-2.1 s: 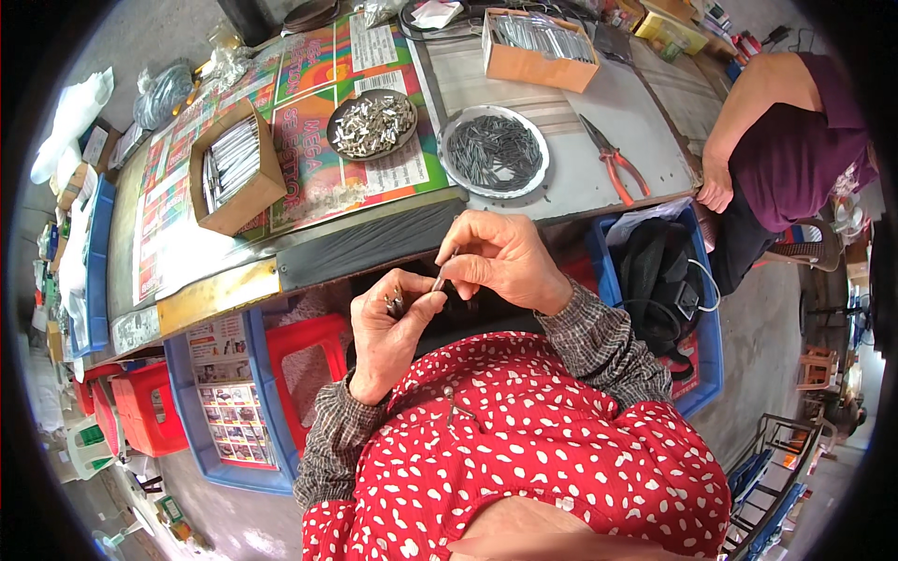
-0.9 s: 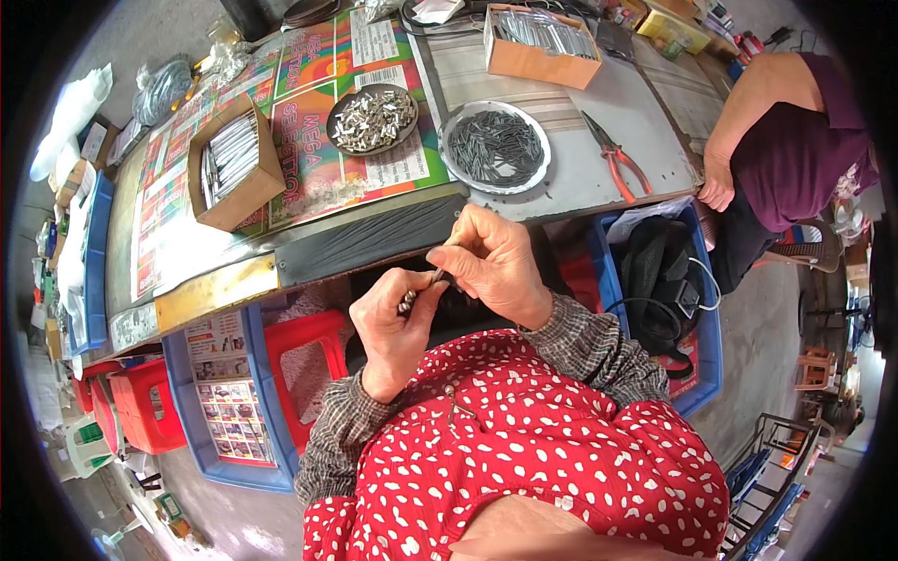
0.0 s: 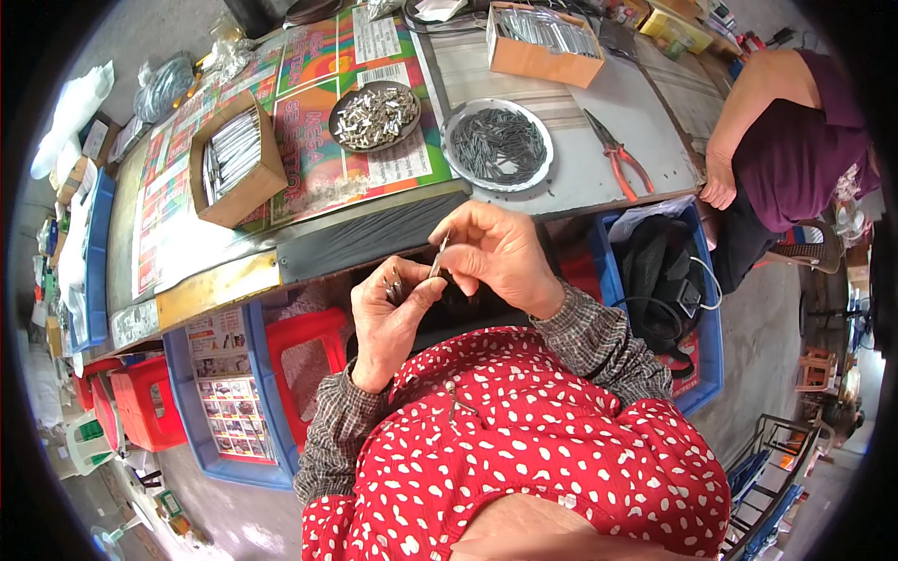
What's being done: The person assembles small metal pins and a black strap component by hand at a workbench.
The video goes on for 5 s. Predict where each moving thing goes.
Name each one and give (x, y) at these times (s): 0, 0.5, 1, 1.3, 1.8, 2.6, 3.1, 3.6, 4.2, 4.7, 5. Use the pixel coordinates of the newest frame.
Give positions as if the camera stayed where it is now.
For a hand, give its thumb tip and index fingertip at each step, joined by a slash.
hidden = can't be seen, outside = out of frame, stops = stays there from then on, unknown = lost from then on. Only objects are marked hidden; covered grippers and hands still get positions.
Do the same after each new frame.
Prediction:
bunch of metal pins: (394, 289) (396, 294) (397, 298) (398, 301) (386, 291) (404, 274) (261, 338) (250, 426) hidden hidden hidden
small metal pin: (438, 258) (441, 267) (442, 269) (442, 286) (433, 276) (415, 259) hidden hidden hidden hidden hidden
right hand: (441, 249)/(440, 243) (453, 239)/(451, 240) (453, 244)/(450, 244) (443, 262)/(447, 264) (414, 263)/(420, 258) (444, 255)/(451, 251) (513, 240)/(508, 240) (524, 232)/(520, 230) (531, 270)/(532, 264) (692, 258)/(695, 252) (748, 299)/(748, 301)

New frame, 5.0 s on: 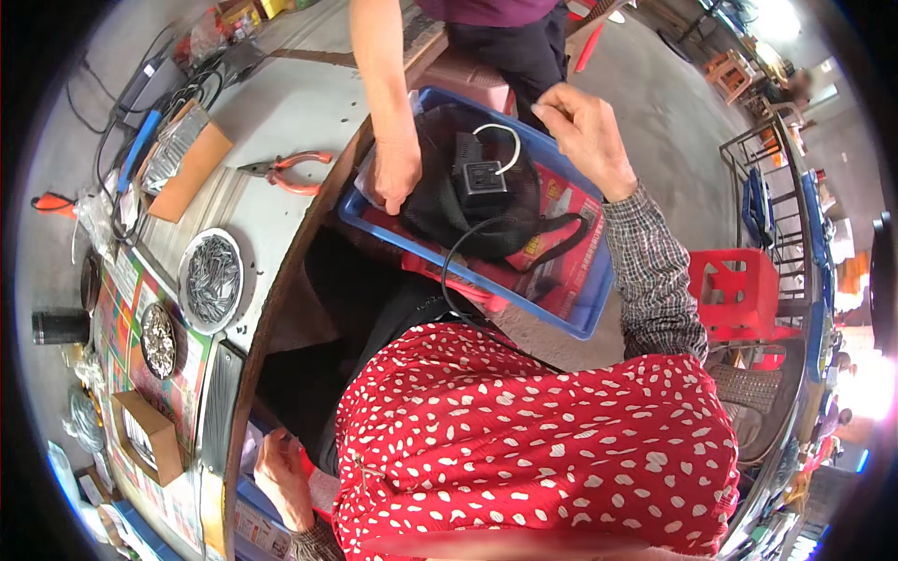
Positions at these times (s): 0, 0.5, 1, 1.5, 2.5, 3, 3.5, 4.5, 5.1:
left hand: (289, 444)/(282, 436) (305, 404)/(297, 388) (323, 377)/(315, 359) (340, 361)/(332, 342) (353, 292)/(357, 271) (372, 217)/(361, 184) (340, 136)/(349, 135) (285, 121)/(298, 123) (299, 192)/(302, 184)
right hand: (534, 114)/(541, 114) (531, 185)/(541, 171) (518, 211)/(535, 203) (523, 217)/(537, 209) (524, 221)/(537, 220) (527, 220)/(538, 215) (548, 227)/(541, 209) (601, 166)/(601, 165) (668, 147)/(649, 130)

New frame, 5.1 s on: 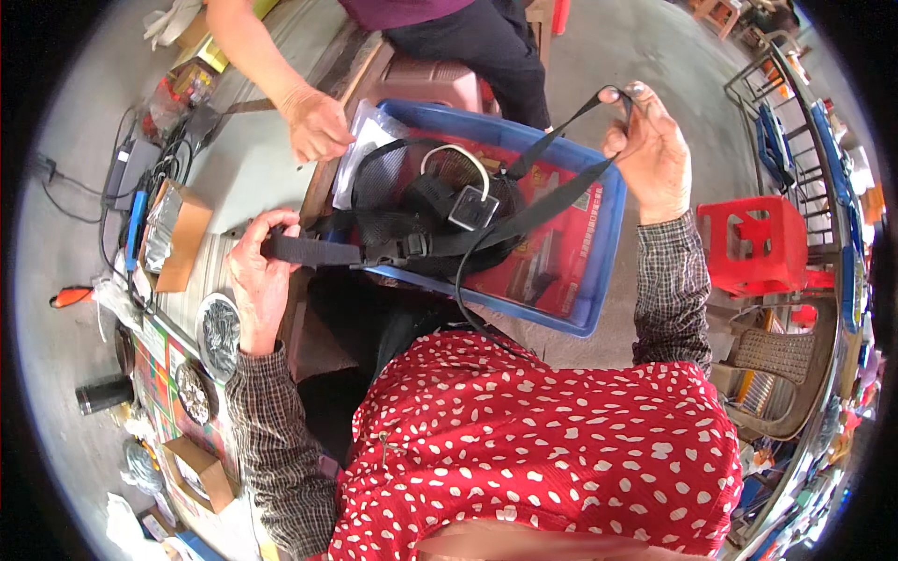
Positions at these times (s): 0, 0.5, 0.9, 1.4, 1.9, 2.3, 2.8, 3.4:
black mesh cap with buckle strap and device: (441, 208) (434, 211) (429, 212) (433, 204) (421, 203) (417, 209) (414, 214) (412, 219)
left hand: (293, 228)/(294, 219) (315, 271)/(307, 243) (317, 252)/(310, 234) (315, 257)/(311, 234) (348, 284)/(343, 242) (373, 291)/(376, 274) (359, 296)/(374, 282) (361, 310)/(371, 285)
right hand: (657, 105)/(633, 89) (628, 110)/(623, 105) (492, 213)/(492, 152) (392, 272)/(385, 249) (404, 269)/(406, 264) (402, 287)/(402, 275) (417, 273)/(407, 262) (437, 234)/(420, 226)

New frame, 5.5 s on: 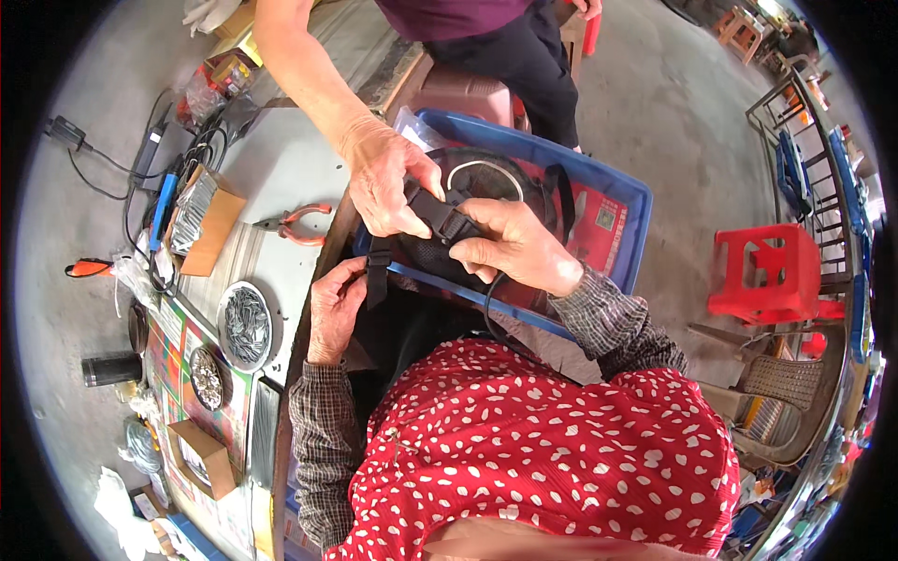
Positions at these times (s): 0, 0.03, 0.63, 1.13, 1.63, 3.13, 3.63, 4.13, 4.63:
black mesh cap with buckle strap and device: (477, 213) (477, 213) (472, 214) (471, 213) (470, 216) (459, 212) stops
left hand: (369, 277)/(375, 262) (368, 277)/(375, 262) (366, 279)/(372, 264) (365, 261)/(352, 227) (406, 237)/(408, 228) (383, 263)/(372, 223) (394, 269)/(376, 230) (401, 270)/(390, 237) (395, 279)/(392, 252)
right hand: (453, 251)/(454, 247) (451, 252)/(452, 248) (449, 258)/(445, 237) (467, 252)/(467, 234) (458, 292)/(444, 274) (430, 275)/(431, 243) (433, 272)/(429, 248) (426, 288)/(437, 260) (430, 286)/(432, 252)

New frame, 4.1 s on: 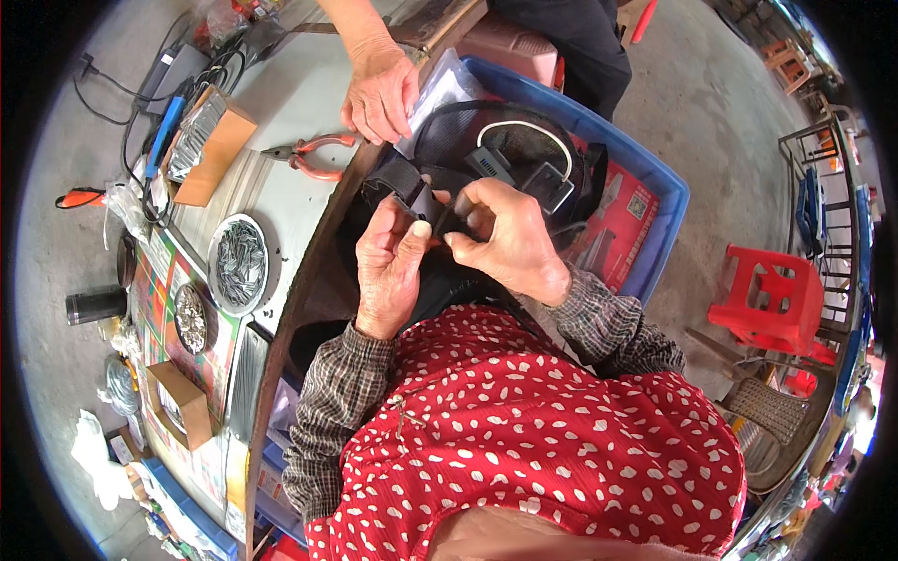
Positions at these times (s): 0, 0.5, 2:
left hand: (428, 222)/(420, 183) (418, 231)/(418, 201) (427, 222)/(437, 209)
right hand: (450, 246)/(468, 217) (457, 244)/(465, 207) (525, 159)/(518, 147)

